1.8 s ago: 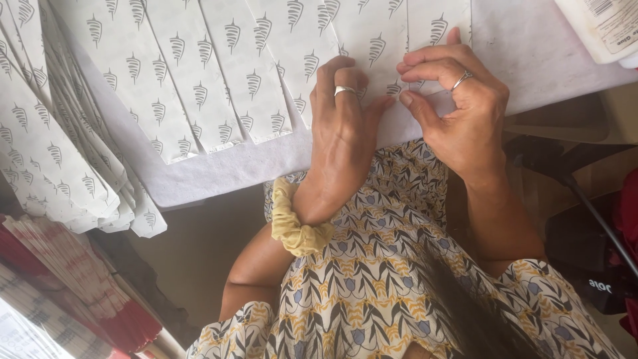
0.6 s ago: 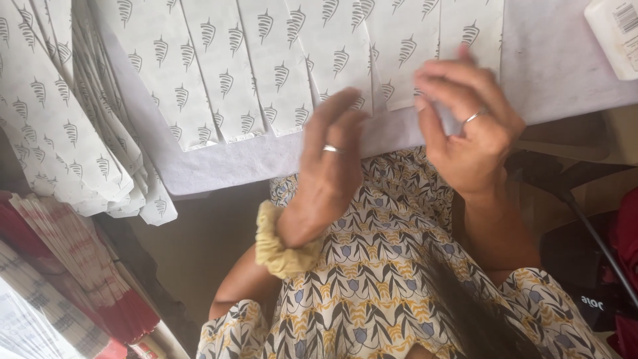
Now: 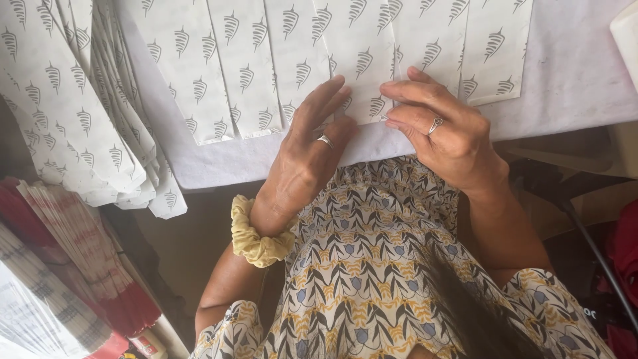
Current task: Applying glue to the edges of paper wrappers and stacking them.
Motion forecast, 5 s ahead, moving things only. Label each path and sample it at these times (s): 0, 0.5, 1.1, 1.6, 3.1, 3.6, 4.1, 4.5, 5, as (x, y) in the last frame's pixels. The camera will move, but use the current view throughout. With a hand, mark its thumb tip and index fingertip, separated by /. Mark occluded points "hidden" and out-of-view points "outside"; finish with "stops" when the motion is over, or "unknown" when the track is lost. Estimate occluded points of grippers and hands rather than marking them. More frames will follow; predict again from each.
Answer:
left hand: (349, 130)/(343, 94) (349, 115)/(348, 112) (341, 108)/(338, 98) (343, 112)/(338, 88) (281, 124)/(291, 114) (281, 119)/(260, 134) (293, 114)/(277, 103) (290, 124)/(286, 116) (237, 143)/(226, 135)
right hand: (387, 116)/(388, 116) (388, 101)/(388, 109) (377, 93)/(386, 93) (384, 94)/(385, 94) (326, 109)/(330, 116) (303, 111)/(319, 95) (320, 102)/(319, 97) (311, 107)/(317, 98) (268, 135)/(263, 123)

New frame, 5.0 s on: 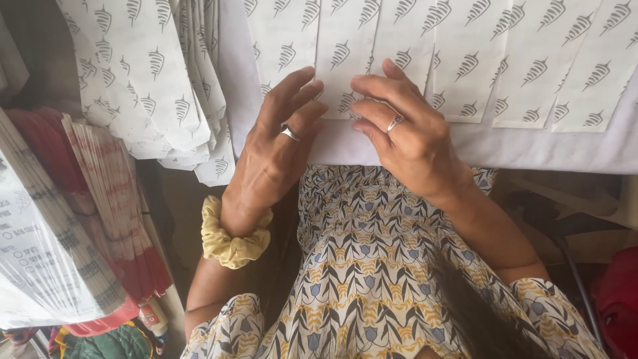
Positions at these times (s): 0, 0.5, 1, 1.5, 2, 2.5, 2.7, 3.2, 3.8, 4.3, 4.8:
left hand: (319, 121)/(320, 111) (310, 115)/(310, 71) (316, 103)/(312, 108) (307, 100)/(295, 90) (316, 102)/(311, 88) (284, 110)/(277, 96) (237, 125)/(273, 100) (252, 116)/(268, 116) (256, 95)/(255, 108) (258, 99)/(234, 95) (251, 94)/(231, 87)
right hand: (348, 119)/(355, 105) (351, 112)/(355, 109) (352, 97)/(360, 112) (348, 98)/(354, 97) (356, 99)/(357, 93) (350, 95)/(335, 92) (289, 119)/(288, 102) (292, 107)/(294, 109) (302, 92)/(304, 108) (294, 94)/(297, 88) (300, 95)/(295, 91)

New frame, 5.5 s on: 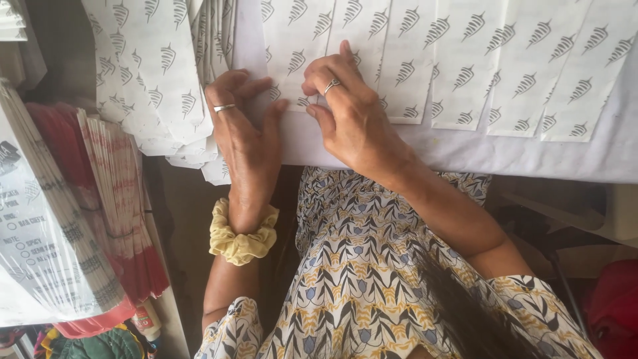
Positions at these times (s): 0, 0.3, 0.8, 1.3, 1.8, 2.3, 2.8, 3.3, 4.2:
batch of folded printed paper wrappers: (439, 58) (439, 58) (439, 58) (439, 58) (436, 37) (454, 33) (454, 33) (437, 33) (432, 31)
left hand: (281, 100)/(247, 83) (267, 101)/(271, 86) (373, 157)/(351, 172) (289, 166)/(333, 148) (343, 41)/outside (430, 153)/(433, 111) (392, 156)/(412, 153) (398, 56)/(338, 5) (431, 45)/outside
right hand: (312, 105)/(308, 96) (324, 103)/(310, 93) (396, 159)/(404, 161) (483, 162)/(482, 167) (514, 106)/(585, 26) (461, 178)/(483, 132) (516, 163)/(493, 169) (463, 73)/(541, 39) (451, 42)/outside

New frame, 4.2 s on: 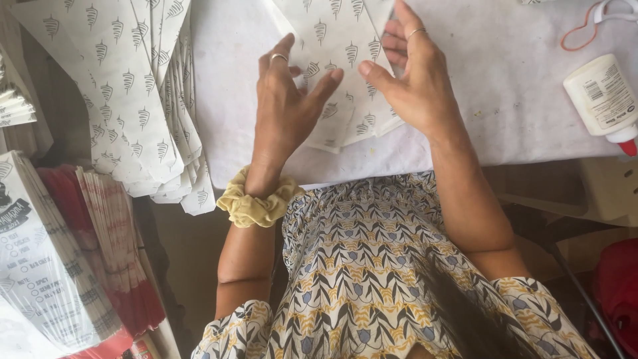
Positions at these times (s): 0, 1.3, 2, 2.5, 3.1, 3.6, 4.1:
batch of folded printed paper wrappers: (341, 62) (345, 60) (340, 44) (334, 53) (374, 68) (398, 76) (399, 82)
left hand: (339, 72)/(288, 42) (347, 73)/(311, 35) (335, 85)/(298, 36) (322, 65)/(317, 41) (315, 86)/(312, 42) (325, 91)/(288, 34) (337, 98)/(314, 48)
right hand: (361, 67)/(400, 3) (353, 62)/outside (360, 64)/(384, 38) (403, 67)/(404, 65) (449, 101)/(469, 91) (493, 127)/(503, 117) (474, 127)/(541, 53)

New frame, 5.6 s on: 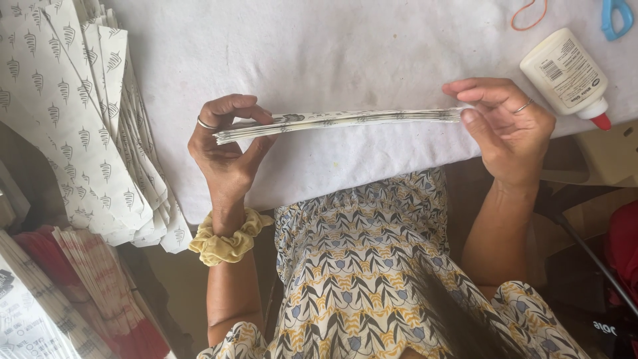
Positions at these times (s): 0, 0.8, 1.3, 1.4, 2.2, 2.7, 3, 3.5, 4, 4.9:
batch of folded printed paper wrappers: (341, 120) (338, 116) (341, 117) (341, 120) (308, 217) (312, 191) (324, 185) (320, 183) (309, 170) hidden
left hand: (276, 125)/(249, 106) (276, 120)/(255, 106) (284, 123)/(261, 104) (282, 126)/(257, 107) (466, 270)/(459, 252) (445, 242)/(423, 237) (451, 261)/(443, 214) (444, 221)/(425, 219) (403, 210)/(423, 220) (56, 97)/(101, 103)
right hand: (465, 108)/(463, 98) (434, 118)/(443, 101) (435, 122)/(444, 85) (437, 121)/(440, 107) (437, 232)/(477, 223) (432, 246)/(442, 195) (438, 223)/(444, 214) (452, 226)/(470, 185) (450, 189)/(444, 206) unknown

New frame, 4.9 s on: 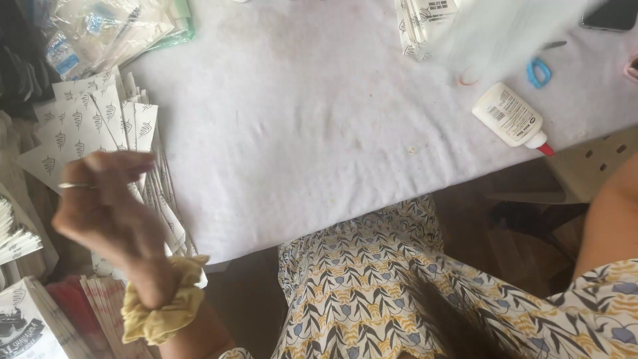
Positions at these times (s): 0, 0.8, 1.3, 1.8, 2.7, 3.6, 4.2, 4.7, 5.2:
small bunch of unfolded printed paper wrappers: (95, 145) (133, 159) (258, 112) (257, 146) (257, 146) (258, 139) (249, 147) stops
white leaf-print paper wrapper: hidden hidden (288, 100) (342, 118) (350, 137) (383, 118) stops
white leaf-print paper wrapper: hidden hidden hidden hidden hidden (269, 133) (341, 126) stops
left hand: (99, 152)/(130, 154) (184, 181)/(151, 162) (299, 148)/(273, 122) (348, 183)/(351, 168) (365, 192)/(362, 190) (301, 188)/(306, 155) (363, 170)/(361, 155) (361, 180)/(356, 178) (355, 171)/(354, 162)

